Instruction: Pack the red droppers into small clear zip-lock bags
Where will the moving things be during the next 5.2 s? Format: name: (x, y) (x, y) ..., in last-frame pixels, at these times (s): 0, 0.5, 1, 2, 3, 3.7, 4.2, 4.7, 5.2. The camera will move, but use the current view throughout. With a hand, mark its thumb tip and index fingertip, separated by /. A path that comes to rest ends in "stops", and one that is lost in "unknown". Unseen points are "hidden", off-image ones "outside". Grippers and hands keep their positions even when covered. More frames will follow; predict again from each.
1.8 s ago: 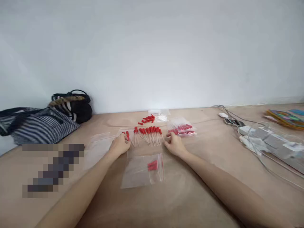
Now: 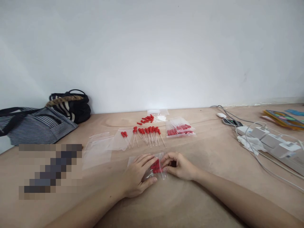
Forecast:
pair of red-bulb droppers: (126, 137) (126, 138) (128, 142) (176, 154) (172, 163) (162, 170) (158, 173) (155, 173) hidden
left hand: (156, 179)/(159, 160) (126, 139)/(125, 138) (132, 135)/(130, 133) (158, 175)/(158, 157) (154, 182)/(155, 157) (154, 182)/(155, 158) (157, 179)/(157, 158) (158, 178)/(157, 157) (153, 183)/(152, 154)
right hand: (161, 171)/(160, 167) (168, 158)/(171, 157) (168, 158)/(170, 157) (180, 149)/(180, 149) (168, 163)/(171, 161) (167, 174)/(170, 170) (166, 177)/(164, 171) (160, 175)/(163, 169) (165, 179)/(163, 163)

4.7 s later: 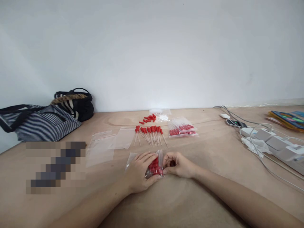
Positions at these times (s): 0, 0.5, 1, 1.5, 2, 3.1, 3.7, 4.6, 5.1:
clear zip-lock bag: (147, 165) (150, 164) (149, 164) (149, 163) (148, 164) (150, 161) (155, 163) (173, 156) (170, 154)
left hand: (159, 177)/(159, 157) (154, 182)/(154, 153) (146, 176)/(150, 154) (146, 176)/(148, 153) (146, 176)/(149, 154) (146, 173)/(151, 156) (164, 189)/(159, 179) (166, 165)/(168, 172) (167, 165)/(167, 168)
right hand: (162, 174)/(165, 168) (167, 178)/(165, 162) (163, 178)/(156, 163) (159, 170)/(158, 165) (158, 164)/(160, 166) (163, 160)/(162, 159) (173, 160)/(175, 162) (193, 170)/(194, 173) (185, 171)/(180, 163)

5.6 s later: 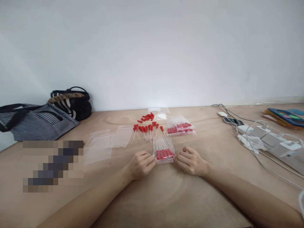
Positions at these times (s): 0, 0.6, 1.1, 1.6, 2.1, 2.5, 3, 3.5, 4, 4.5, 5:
clear zip-lock bag: (163, 149) (162, 149) (161, 148) (161, 149) (161, 150) (165, 154) (205, 115) (202, 123) (195, 131) (197, 131) (197, 131)
clear zip-lock bag: (123, 137) (123, 137) (123, 137) (123, 137) (123, 137) (123, 137) (123, 137) (123, 137) (123, 137) (122, 136) (131, 132)
left hand: (156, 161)/(154, 165) (159, 159)/(161, 161) (159, 158)/(162, 161) (154, 158)/(158, 159) (156, 163)/(158, 155) (155, 163)/(159, 147) (151, 159)/(156, 153) (152, 159)/(156, 153) (148, 156)/(151, 153) (126, 143)/(125, 144) (124, 146)/(129, 141)
right hand: (176, 161)/(176, 162) (170, 160)/(171, 163) (165, 158)/(165, 162) (167, 158)/(165, 160) (178, 154)/(173, 155) (182, 153)/(179, 154) (216, 112)/(216, 115) (216, 124)/(217, 125) (201, 129)/(202, 130) (165, 140)/(165, 137) (167, 140)/(167, 140)

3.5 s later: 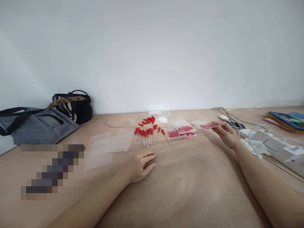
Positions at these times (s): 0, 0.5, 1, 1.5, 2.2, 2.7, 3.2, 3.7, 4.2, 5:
clear zip-lock bag: (204, 126) (197, 134) (200, 135) stops
clear zip-lock bag: (123, 141) (123, 141) (123, 140) (132, 136) (152, 170) (144, 171) (144, 171) (141, 170) (141, 171) (146, 169)
pair of red-bulb droppers: (162, 135) (162, 135) (162, 135) (162, 135) (162, 135) (160, 133) (159, 136) (175, 146) (172, 154) (167, 157)
left hand: (153, 164)/(157, 157) (150, 161)/(152, 157) (127, 147)/(126, 147) (125, 150)/(131, 145) (158, 187)/(163, 164) (158, 190)/(155, 156) (166, 191)/(160, 150) (164, 189)/(158, 150) (163, 190)/(158, 152) (164, 187)/(155, 145)
right hand: (218, 127)/(220, 128) (203, 133)/(204, 133) (167, 143)/(167, 141) (168, 144)/(168, 144) (170, 140)/(167, 140) (160, 137)/(159, 138) (159, 139)/(157, 140) (174, 149)/(172, 152) (173, 148)/(171, 152) (160, 167)/(165, 170)

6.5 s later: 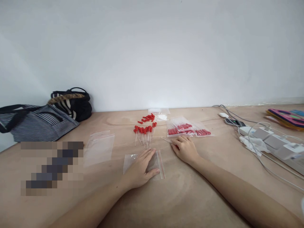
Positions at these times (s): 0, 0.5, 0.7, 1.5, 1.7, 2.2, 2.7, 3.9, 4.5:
clear zip-lock bag: (144, 165) (144, 164) (145, 164) (144, 164) (144, 164) (146, 166) (146, 163) (151, 159) (152, 163)
pair of red-bulb droppers: (173, 143) (179, 148) stops
left hand: (158, 170)/(156, 151) (158, 170)/(156, 150) (158, 169)/(158, 151) (158, 168)/(160, 153) (158, 168)/(158, 151) (162, 188)/(163, 155) (153, 164)/(158, 166) (131, 163)/(136, 165) (158, 183)/(156, 149)
right hand: (173, 144)/(173, 145) (168, 160)/(165, 160) (165, 164)/(162, 164) (162, 163)/(158, 161) (160, 162)/(157, 163) unknown

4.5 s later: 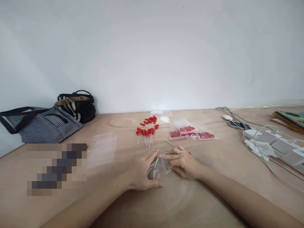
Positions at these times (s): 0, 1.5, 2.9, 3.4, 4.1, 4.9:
pair of red-bulb droppers: (173, 146) (184, 150) (171, 166) (168, 164) (158, 162) (155, 166)
left hand: (161, 186)/(158, 152) (158, 176)/(157, 153) (160, 178)/(160, 156) (159, 177)/(160, 156) (162, 178)/(161, 157) (154, 178)/(157, 161)
right hand: (169, 168)/(170, 171) (189, 153)/(189, 153) (170, 172)/(168, 167) (177, 170)/(175, 164) (162, 162)/(167, 165) (150, 129)/(155, 127)

